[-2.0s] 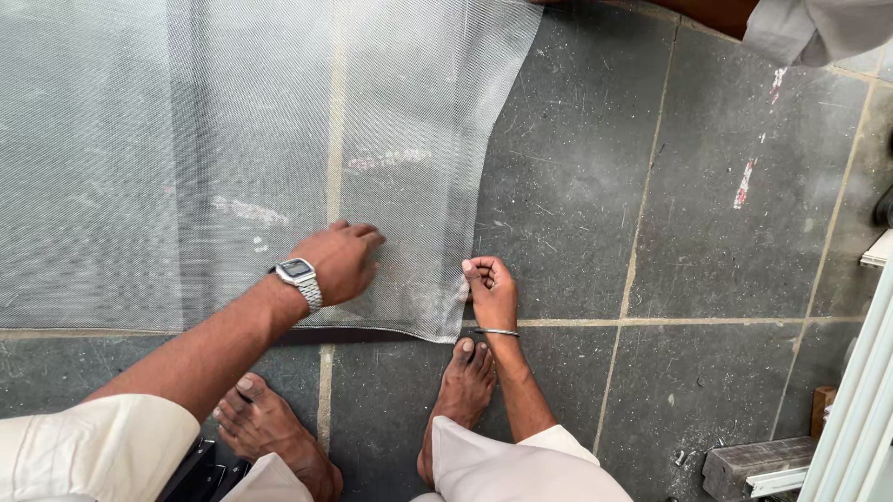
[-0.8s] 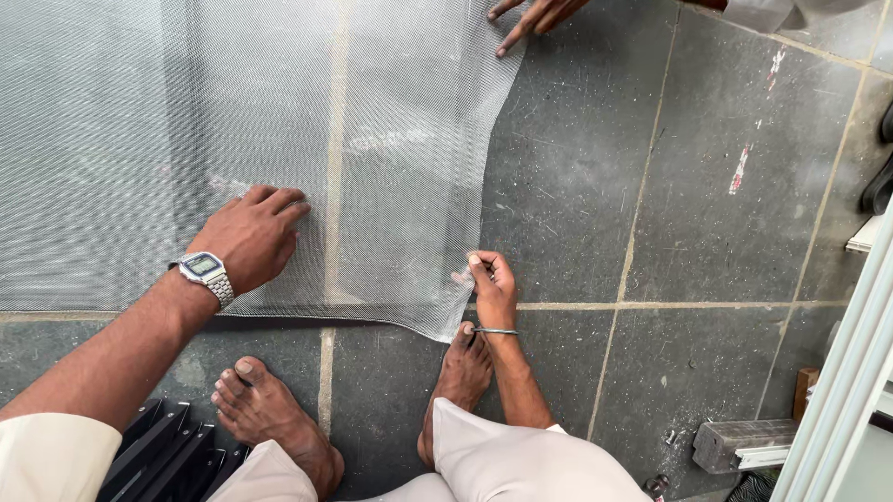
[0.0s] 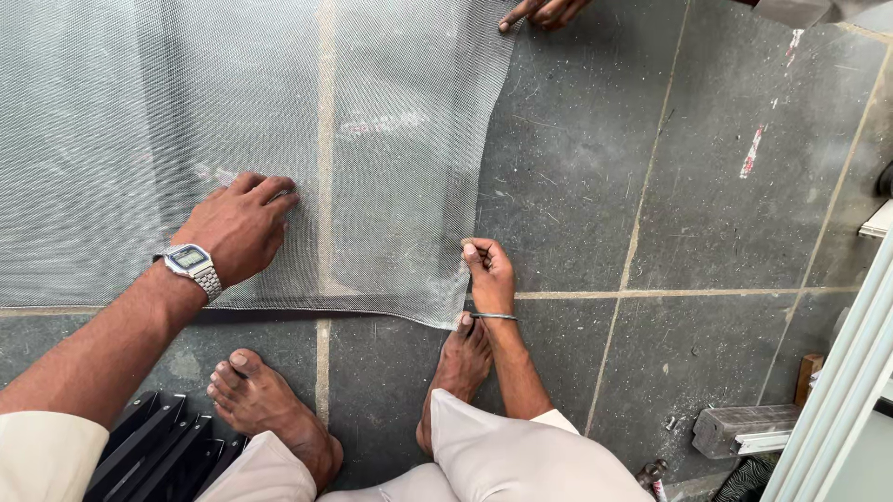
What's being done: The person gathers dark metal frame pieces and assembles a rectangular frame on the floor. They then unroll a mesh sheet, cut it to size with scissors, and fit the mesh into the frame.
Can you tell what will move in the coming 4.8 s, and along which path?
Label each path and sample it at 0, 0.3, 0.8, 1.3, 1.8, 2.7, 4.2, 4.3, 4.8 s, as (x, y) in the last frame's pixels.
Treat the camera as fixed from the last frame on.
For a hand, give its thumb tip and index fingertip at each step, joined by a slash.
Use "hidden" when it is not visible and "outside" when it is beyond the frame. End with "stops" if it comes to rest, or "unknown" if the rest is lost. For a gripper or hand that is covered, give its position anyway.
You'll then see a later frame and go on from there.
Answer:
grey mesh sheet: (237, 139) (235, 131) (227, 119) (226, 117) (204, 87) (149, 64) (301, 121) (302, 120) (335, 141)
large dark metal scissors: hidden hidden hidden outside outside outside (542, 332) (531, 345) (541, 359)
left hand: (281, 226)/(290, 197) (280, 225)/(294, 198) (296, 235)/(302, 205) (312, 259)/(326, 227) (351, 307)/(386, 269) (340, 320)/(364, 283) (502, 291)/(516, 285) (511, 294)/(511, 291) (535, 277)/(532, 271)
right hand: (467, 246)/(465, 241) (474, 241)/(473, 241) (503, 242)/(503, 241) (518, 238)/(518, 239) (485, 227)/(498, 172) outside (511, 361)/(510, 352) (503, 373)/(501, 362) (541, 396)/(519, 393)

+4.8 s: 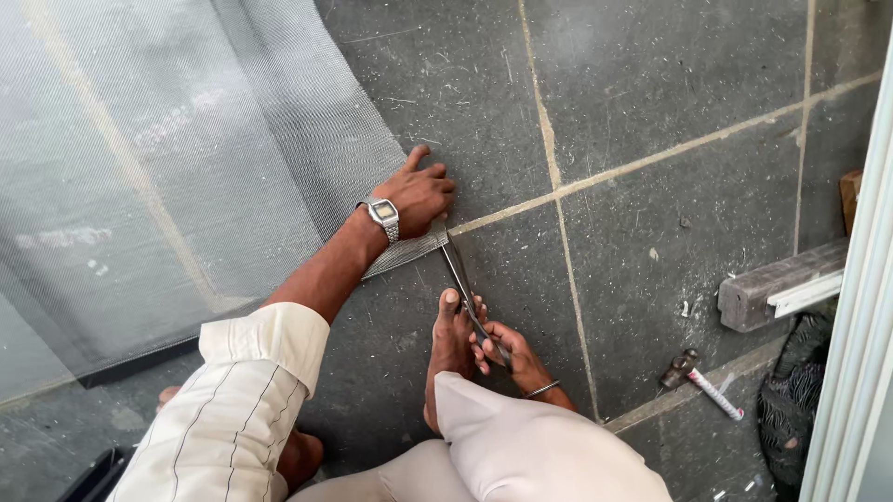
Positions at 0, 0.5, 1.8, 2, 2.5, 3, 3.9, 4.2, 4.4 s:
grey mesh sheet: (181, 153) (192, 196) (126, 178) (64, 162) outside outside (28, 175) (46, 179) (25, 172)
large dark metal scissors: (466, 300) (448, 288) (478, 213) stops
left hand: (443, 213)/(441, 207) (411, 222)/(413, 207) (423, 251)/(428, 255) (431, 272)/(428, 284) (119, 262)/(113, 261) outside (208, 393)/(199, 400) (126, 376)/(116, 374) outside
right hand: (485, 336)/(473, 338) (460, 317)/(455, 314) (441, 216)/(445, 196) (405, 209)/(405, 193) (347, 265)/(342, 241) (376, 235)/(378, 216) (288, 249)/(302, 225) (294, 244)/(318, 221) (295, 237)/(309, 209)

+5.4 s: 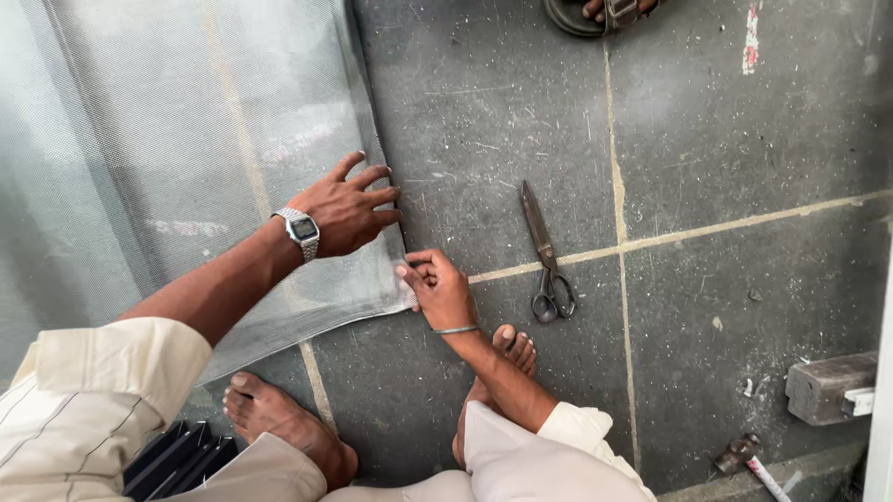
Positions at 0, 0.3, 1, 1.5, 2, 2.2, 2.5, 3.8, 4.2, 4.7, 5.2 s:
grey mesh sheet: (181, 167) (164, 166) (180, 200) (167, 212) (158, 227) (162, 223) (132, 224) (76, 199) (121, 178) (103, 168) (133, 181)
left hand: (376, 230)/(393, 214) (368, 229)/(390, 219) (345, 228)/(385, 215) (348, 238)/(382, 211) (349, 234)/(377, 221) (346, 234)/(388, 220) (305, 234)/(358, 211) (134, 245)/(106, 209) (179, 231)/(148, 199) (182, 239)/(157, 208) (176, 247)/(152, 215)
right hand: (398, 268)/(408, 261) (388, 269)/(406, 261) (397, 291)/(403, 289) (384, 288)/(404, 280) (388, 290)/(405, 287) (391, 290)/(408, 290) (387, 291)/(409, 290) (391, 278)/(406, 259) (448, 284)/(457, 265) (454, 288)/(451, 278) (450, 286)/(455, 268)

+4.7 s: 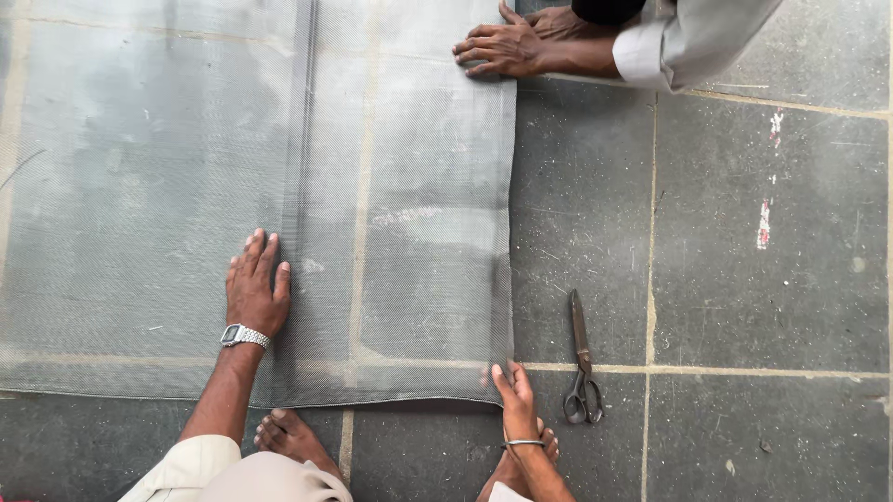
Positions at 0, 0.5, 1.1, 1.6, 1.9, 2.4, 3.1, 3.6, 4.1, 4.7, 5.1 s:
grey mesh sheet: (254, 198) (270, 213) (318, 237) (355, 245) (349, 252) (351, 271) (313, 282) (306, 276) (311, 279) (333, 281) (343, 280)
left hand: (283, 268)/(272, 238) (277, 273)/(266, 242) (361, 257)/(365, 239) (512, 329)/(520, 285) (511, 372)/(517, 304) (502, 361)/(519, 296) (277, 396)/(294, 348) (267, 395)/(278, 354) (273, 394)/(275, 377) (333, 395)/(339, 389) (475, 393)/(478, 374)

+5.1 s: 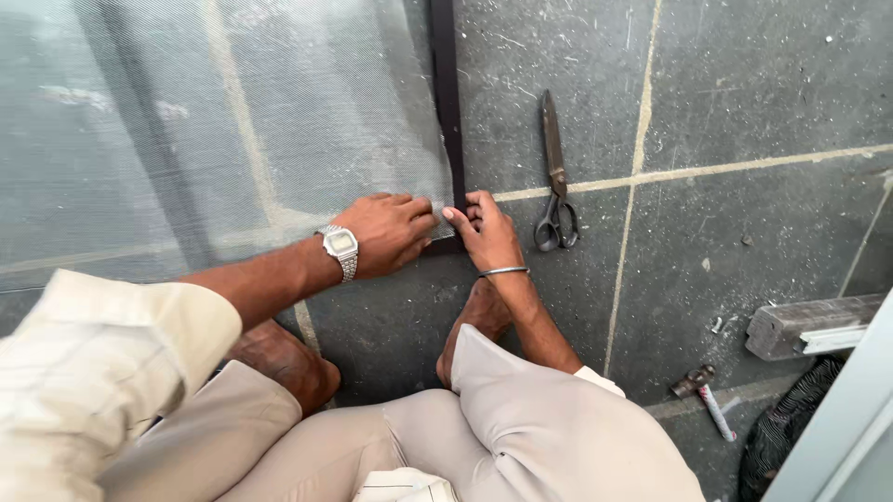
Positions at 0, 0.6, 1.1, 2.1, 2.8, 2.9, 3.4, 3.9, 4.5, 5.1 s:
grey mesh sheet: (216, 128) (226, 138) (221, 137) (227, 107) (232, 88) (240, 90) (244, 94) (187, 71) (83, 4) (76, 9)
left hand: (425, 247)/(428, 224) (430, 251)/(444, 233) (430, 259)/(437, 249) (423, 261)/(419, 254) (427, 256)/(435, 239) (429, 258)/(442, 236) (431, 258)/(434, 242) stops
right hand: (446, 213)/(467, 201) (446, 215)/(466, 202) (445, 214)/(467, 202) (442, 171)/(471, 165) (440, 170)/(469, 168) (439, 172)/(469, 170) (440, 169)/(468, 168) (470, 132)/(481, 104) (433, 60)/(463, 1) (344, 44)/outside

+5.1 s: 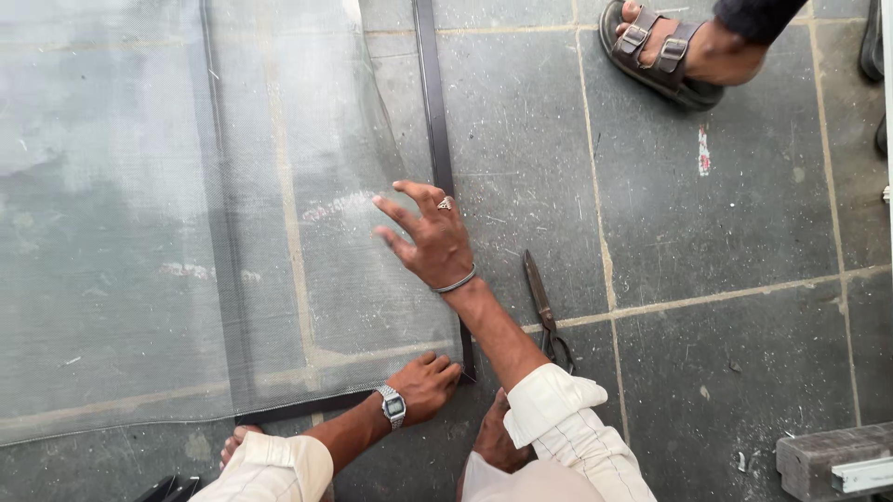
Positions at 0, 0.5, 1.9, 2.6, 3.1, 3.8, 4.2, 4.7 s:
grey mesh sheet: (209, 216) (228, 218) (229, 220) (243, 228) (248, 227) (283, 259) (282, 262) (284, 267)
right hand: (384, 229)/(389, 198) (437, 199)/(442, 182) (439, 208)/(448, 168) (437, 188)/(455, 175) (434, 185)/(457, 183) stops

